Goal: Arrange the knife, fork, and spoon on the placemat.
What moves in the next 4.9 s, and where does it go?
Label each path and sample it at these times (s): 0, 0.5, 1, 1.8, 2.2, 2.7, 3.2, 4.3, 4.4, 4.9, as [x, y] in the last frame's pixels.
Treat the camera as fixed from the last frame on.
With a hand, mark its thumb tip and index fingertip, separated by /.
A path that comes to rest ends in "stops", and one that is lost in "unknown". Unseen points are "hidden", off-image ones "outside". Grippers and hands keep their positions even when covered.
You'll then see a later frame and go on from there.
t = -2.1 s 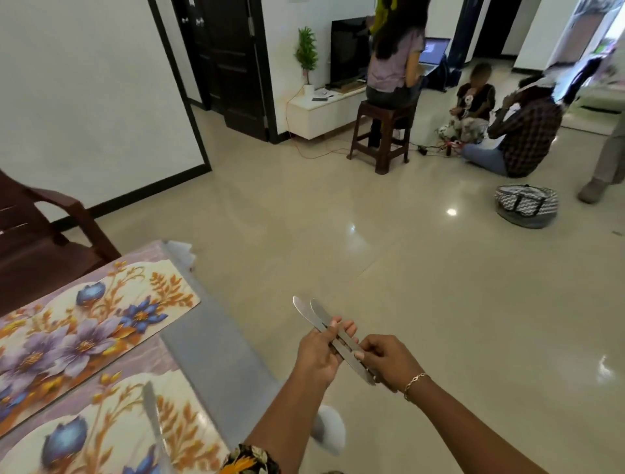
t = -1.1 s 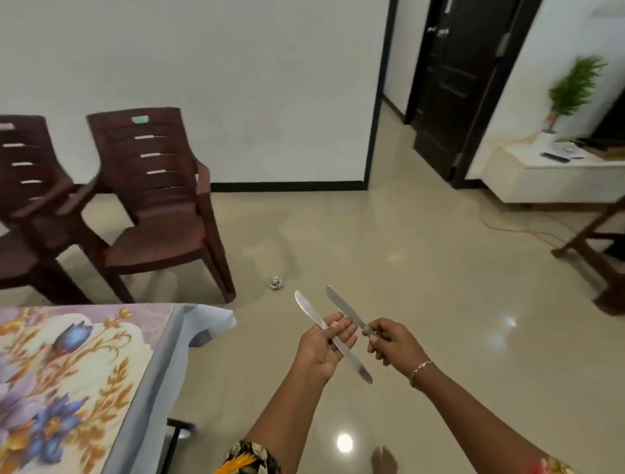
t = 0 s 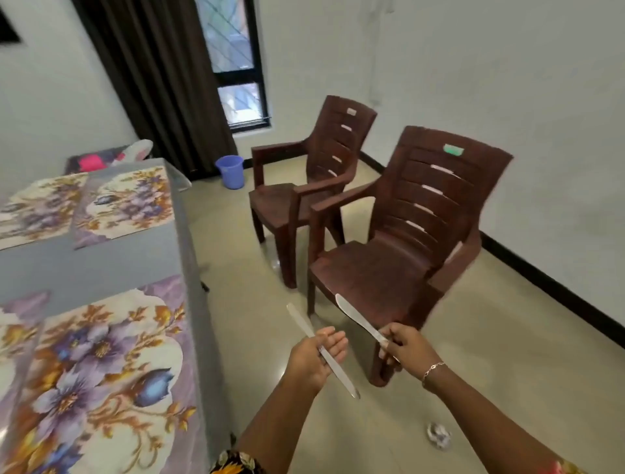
silver table knife: [367, 326] [278, 265] [154, 288] [110, 316] [152, 301] [152, 301] hidden hidden hidden hidden
silver table knife: [323, 351] [265, 268] [128, 290] [65, 294] [85, 249] [137, 150] [145, 139] [122, 84] stops
left hand: [326, 344]/[335, 337] [252, 290]/[258, 282] [135, 323]/[138, 318] [91, 341]/[100, 339] [102, 294]/[111, 285] [165, 191]/[165, 188] [143, 169]/[141, 173] [127, 166]/[121, 165] [129, 157]/[123, 155] [137, 139]/[132, 138]
right hand: [383, 343]/[380, 346] [300, 270]/[294, 269] [180, 283]/[173, 287] [158, 334]/[143, 319] [130, 277]/[129, 282] [170, 199]/[168, 197] [168, 170]/[161, 169] [143, 167]/[136, 169] [148, 160]/[139, 161] [155, 137]/[149, 137]

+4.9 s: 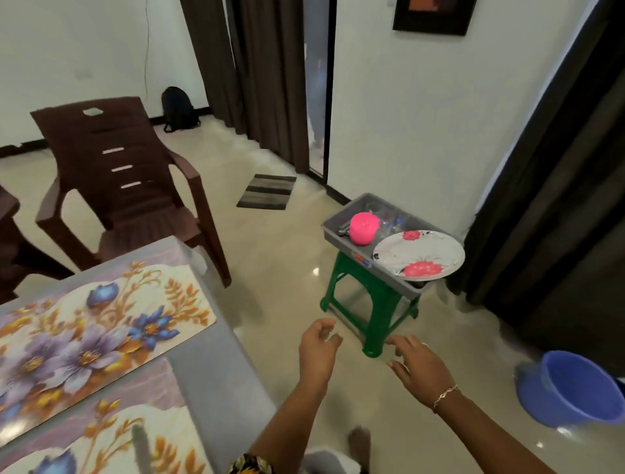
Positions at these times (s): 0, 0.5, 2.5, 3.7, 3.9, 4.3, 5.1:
left hand: [338, 337]/[337, 323] [366, 245]/[365, 242] [347, 204]/[350, 199] [345, 213]/[348, 209] [346, 212]/[349, 208] [347, 204]/[349, 202] [360, 171]/[361, 170]
right hand: [386, 357]/[381, 337] [413, 258]/[407, 248] [371, 214]/[377, 214] [372, 215]/[373, 218] [370, 217]/[372, 218] [366, 205]/[367, 204] [356, 165]/[355, 166]

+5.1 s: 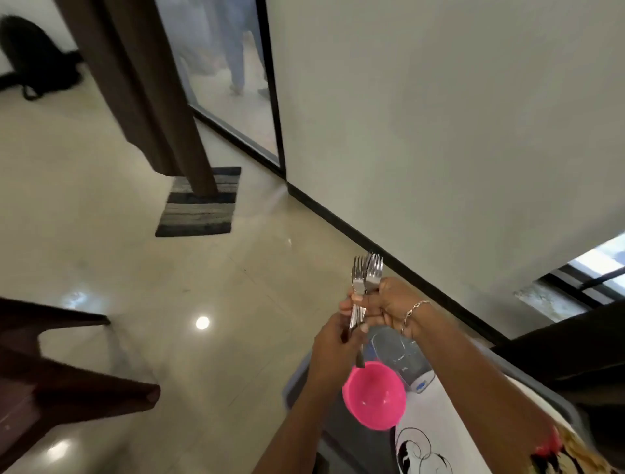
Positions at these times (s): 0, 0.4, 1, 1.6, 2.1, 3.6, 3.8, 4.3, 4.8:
left hand: [362, 322]/[365, 323] outside outside unknown
right hand: [350, 300]/[346, 295] [328, 470]/[318, 470] unknown

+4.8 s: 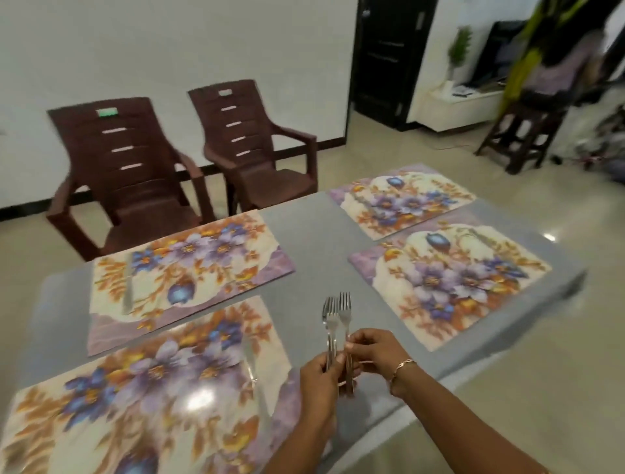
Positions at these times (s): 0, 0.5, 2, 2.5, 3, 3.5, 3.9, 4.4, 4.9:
silver fork: [348, 342] [424, 303] [395, 295] stops
silver fork: hidden hidden hidden hidden [558, 158] [491, 126] [436, 117] [362, 118] [330, 127]
silver fork: hidden hidden hidden hidden [553, 156] [488, 127] [434, 118] [364, 122] [341, 130]
left hand: [344, 356]/[352, 359] [377, 304]/[387, 305] [481, 251]/[491, 246] [603, 206]/[610, 205] [561, 161]/[567, 160] [494, 130]/[498, 128] [438, 120]/[441, 117] [366, 120]/[365, 120] [338, 130]/[336, 127]
right hand: [343, 350]/[347, 349] [429, 310]/[427, 302] [501, 265]/[511, 261] [623, 218]/outside [580, 165]/[584, 163] [493, 128]/[495, 129] [435, 119]/[439, 116] [361, 120]/[364, 118] [331, 131]/[333, 125]

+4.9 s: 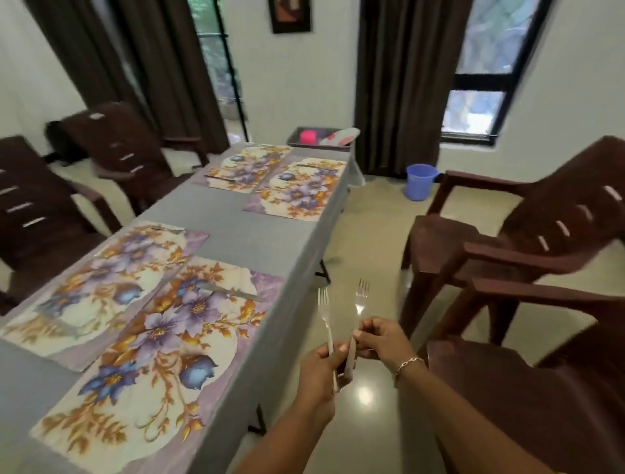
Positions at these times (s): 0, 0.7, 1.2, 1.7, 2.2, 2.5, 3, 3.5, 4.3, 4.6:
silver fork: [356, 327] [177, 393] [118, 453] [120, 450] [120, 450] hidden hidden hidden hidden hidden
silver fork: [329, 337] [105, 446] outside [51, 467] [212, 261] [290, 202] [297, 192] [288, 198] [287, 189] hidden
left hand: [346, 350]/[354, 347] [137, 427]/[140, 419] outside [68, 465]/[91, 437] [219, 268]/[226, 257] [290, 211]/[295, 210] [282, 203]/[282, 201] [279, 210]/[273, 208] [319, 167]/[320, 159] [350, 140]/[352, 135]
right hand: [354, 336]/[356, 336] [189, 399]/[183, 392] [141, 441]/[121, 452] [134, 428]/[128, 434] [233, 283]/[230, 279] [302, 223]/[301, 217] [315, 207]/[310, 203] [303, 215]/[300, 207] [332, 172]/[338, 165] [367, 145]/[370, 142]

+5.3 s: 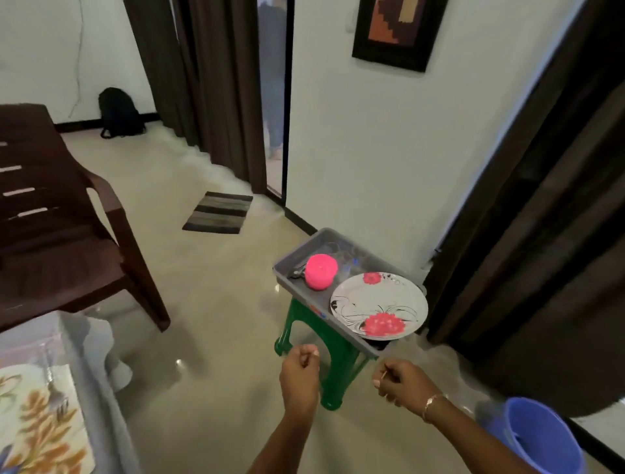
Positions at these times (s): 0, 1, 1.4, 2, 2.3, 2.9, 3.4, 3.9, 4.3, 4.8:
bunch of silver spoons: [299, 271] [299, 271] [299, 271] [307, 269] [306, 262] [287, 203] [173, 202] outside outside outside
left hand: [313, 350]/[319, 349] [299, 234]/[301, 233] [293, 244]/[295, 242] [293, 249]/[295, 246] [291, 246]/[292, 247] [289, 213]/[290, 215] [170, 193]/[183, 189] outside outside outside
right hand: [377, 382]/[378, 384] [328, 231]/[323, 232] [309, 249]/[306, 253] [312, 265]/[315, 268] [316, 258]/[319, 260] [294, 213]/[298, 216] [186, 204]/[181, 202] [5, 217]/outside outside outside

